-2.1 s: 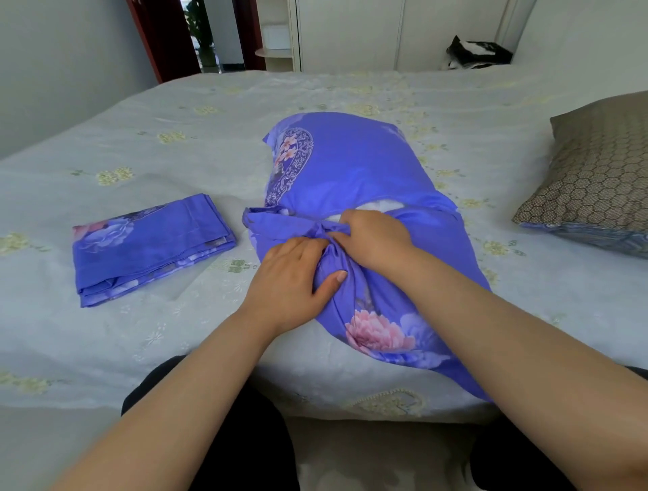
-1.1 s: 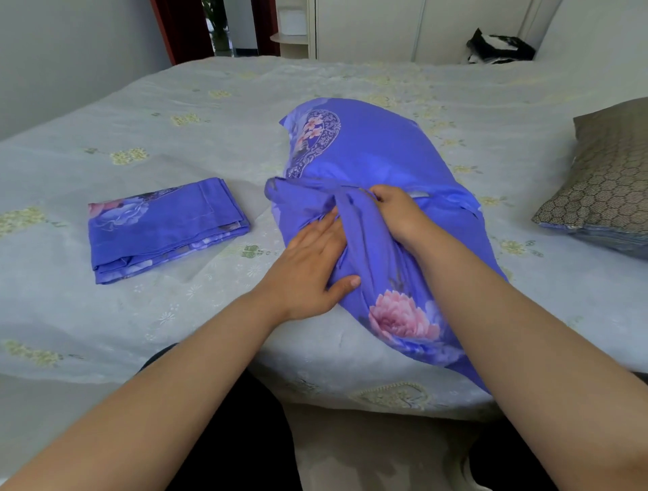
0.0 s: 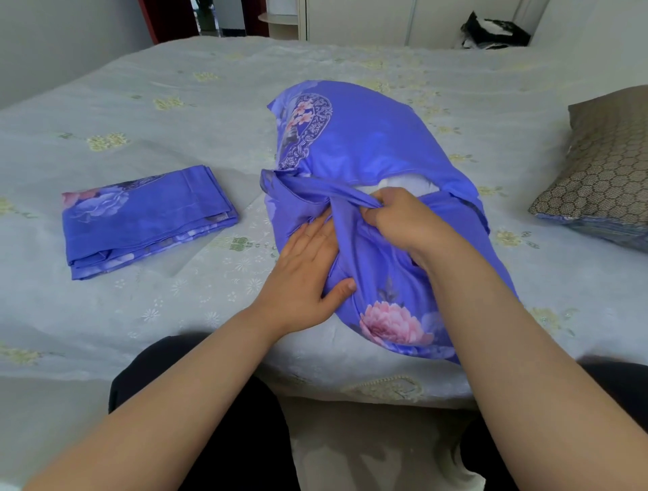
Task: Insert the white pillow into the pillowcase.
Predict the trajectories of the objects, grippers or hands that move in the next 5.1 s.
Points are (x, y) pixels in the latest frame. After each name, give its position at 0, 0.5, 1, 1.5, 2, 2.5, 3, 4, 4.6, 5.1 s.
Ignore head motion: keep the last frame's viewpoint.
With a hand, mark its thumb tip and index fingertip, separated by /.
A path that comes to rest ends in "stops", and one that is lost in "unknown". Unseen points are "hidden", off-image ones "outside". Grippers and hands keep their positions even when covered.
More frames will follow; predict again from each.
purple floral pillowcase: (375, 213) (380, 214) (370, 215) (374, 222) (343, 226) (365, 224) (366, 222) (359, 213) stops
white pillow: (405, 183) (404, 187) (395, 191) (393, 176) (391, 178) (390, 180) (382, 175) (369, 167) (362, 150) (369, 147)
left hand: (354, 273)/(344, 219) (355, 300)/(344, 249) (269, 328)/(273, 313) (249, 286)/(259, 288) (263, 263)/(228, 265) (302, 238)/(288, 198) (392, 233)/(393, 164) (265, 171)/(263, 174) (316, 144)/(313, 146) (287, 154)/(279, 158)
right hand: (364, 209)/(360, 216) (350, 195)/(363, 209) (346, 205)/(360, 205) (300, 212)/(317, 193) (328, 189)/(356, 184) (421, 201)/(434, 197) (412, 175)/(409, 175) (460, 191)/(463, 190) (402, 175)/(413, 179) (453, 155)/(449, 153)

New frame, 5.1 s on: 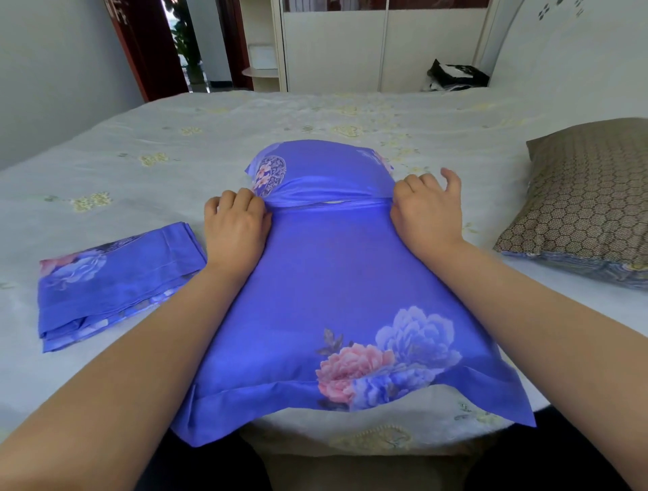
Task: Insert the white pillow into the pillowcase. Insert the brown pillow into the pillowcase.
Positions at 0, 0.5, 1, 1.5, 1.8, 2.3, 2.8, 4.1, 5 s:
purple floral pillowcase: (329, 263) (328, 264) (341, 267) (342, 269) (342, 272) (335, 274) (337, 276) (85, 125) (112, 173)
left hand: (258, 213)/(251, 217) (266, 206)/(264, 206) (261, 234)/(258, 237) (266, 242)/(257, 238) (243, 262)/(241, 253) (215, 293)/(221, 298) (316, 239)/(279, 224) (173, 243)/(142, 227) (195, 268)/(185, 259)
right hand: (413, 206)/(409, 204) (369, 199)/(386, 192) (430, 211)/(420, 204) (431, 235)/(440, 258) (449, 258)/(446, 252) (441, 286)/(434, 277) (365, 249)/(407, 234) (150, 192)/(132, 155) (201, 261)/(212, 265)

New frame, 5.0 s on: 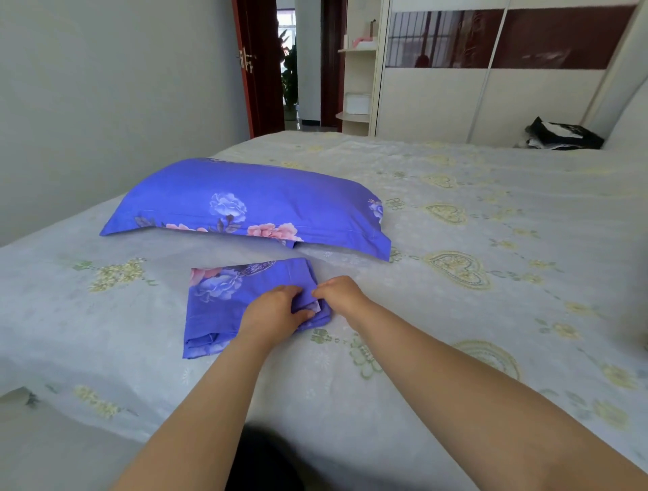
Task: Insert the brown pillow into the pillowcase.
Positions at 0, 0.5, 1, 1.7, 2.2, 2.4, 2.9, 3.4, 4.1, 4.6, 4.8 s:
purple floral pillowcase: (248, 304) (393, 351) (470, 337) (496, 340) (503, 336) (546, 338) (516, 338) (487, 379) (461, 356) (457, 381) (449, 353)
left hand: (310, 303)/(299, 291) (356, 257)/(369, 260) (294, 283)/(296, 278) (301, 316)/(271, 305) (416, 309)/(416, 296) (371, 258)/(381, 257) (372, 241)/(368, 201) (353, 330)/(320, 307) (277, 223)/(275, 205) (423, 287)/(424, 302) (383, 230)/(398, 235)
right hand: (313, 296)/(320, 301) (440, 277)/(433, 273) outside (536, 298)/(532, 305) (552, 258)/(535, 264) (580, 271)/(559, 288) (540, 241)/(607, 176) (467, 368)/(489, 375) (463, 356)/(450, 340) (431, 334)/(419, 317) (447, 329)/(442, 316)

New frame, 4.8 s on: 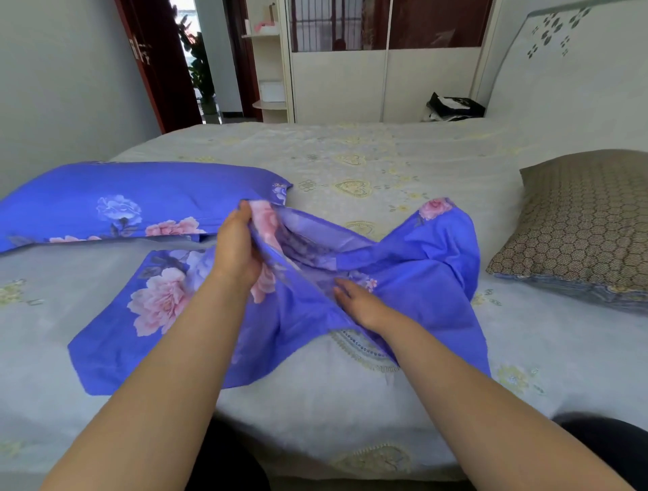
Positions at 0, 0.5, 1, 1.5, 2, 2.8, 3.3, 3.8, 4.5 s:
purple floral pillowcase: (299, 299) (304, 302) (246, 326) stops
brown patterned pillow: (585, 223) (585, 223) outside outside (622, 269) outside outside outside (576, 362)
left hand: (253, 206)/(268, 208) (256, 255)/(249, 236) (378, 254)/(394, 251) (427, 190)/(429, 198) (449, 238)/(391, 231) (375, 246)/(390, 241) (422, 438)/(427, 321) (413, 343)/(421, 247) (409, 321)/(401, 306)
right hand: (333, 286)/(333, 276) (388, 253)/(385, 249) (564, 272)/(575, 239) (474, 207)/(474, 201) (549, 266)/(644, 297) (409, 343)/(462, 366) (387, 269)/(409, 236) (410, 289)/(413, 288) (406, 253)/(414, 266)

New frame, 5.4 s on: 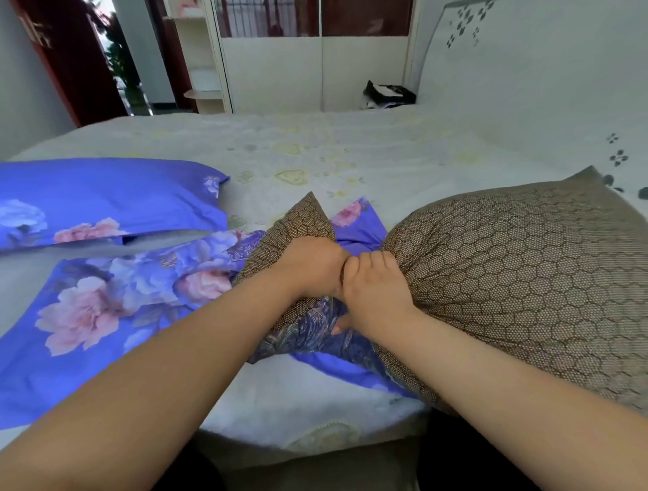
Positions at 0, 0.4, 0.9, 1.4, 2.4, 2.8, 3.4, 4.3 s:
purple floral pillowcase: (147, 304) (147, 304) (206, 321) (167, 332) (136, 349) (166, 352) (160, 358) (150, 317)
brown patterned pillow: (486, 294) (490, 295) (430, 255) (420, 267) (425, 272) (422, 269) (426, 271) (427, 268)
left hand: (352, 287)/(339, 272) (329, 230)/(331, 243) (227, 283)/(214, 285) (219, 245)/(215, 252) (183, 157)/(189, 165) (202, 193)/(207, 179) (218, 155)/(210, 170) (290, 217)/(306, 243)
right hand: (331, 332)/(359, 268) (342, 299)/(360, 275) (288, 215)/(316, 189) (306, 239)/(319, 207) (277, 338)/(262, 320) (278, 309)/(263, 253) (268, 341)/(210, 286) (262, 281)/(260, 269)

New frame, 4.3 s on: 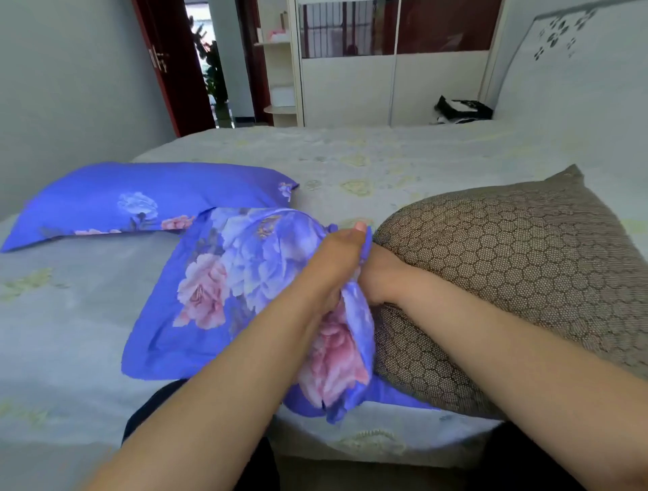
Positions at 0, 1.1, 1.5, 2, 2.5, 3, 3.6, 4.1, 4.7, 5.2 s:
purple floral pillowcase: (263, 283) (264, 311) (283, 282) (284, 291) (295, 301) (296, 296) (276, 354) (277, 351) (302, 321) (303, 315)
brown patterned pillow: (496, 283) (477, 275) (475, 279) (482, 282) (488, 289) (488, 293) (468, 319) (469, 324) (503, 331) (507, 326)
left hand: (362, 222)/(374, 247) (300, 255)/(300, 272) (298, 305)/(277, 295) (349, 307)/(350, 321) (292, 298)/(284, 267) (286, 319)/(291, 322) (212, 203)/(216, 196) (215, 225)/(217, 252) (216, 220)/(223, 231) (205, 215)/(209, 229)
right hand: (330, 277)/(328, 267) (330, 300)/(316, 230) (329, 268)/(336, 231) (357, 257)/(359, 260) (356, 242)/(354, 249) (363, 191)/(374, 195) (332, 218)/(346, 230) (315, 192)/(317, 204) (448, 185)/(453, 188) (460, 193)/(457, 196)

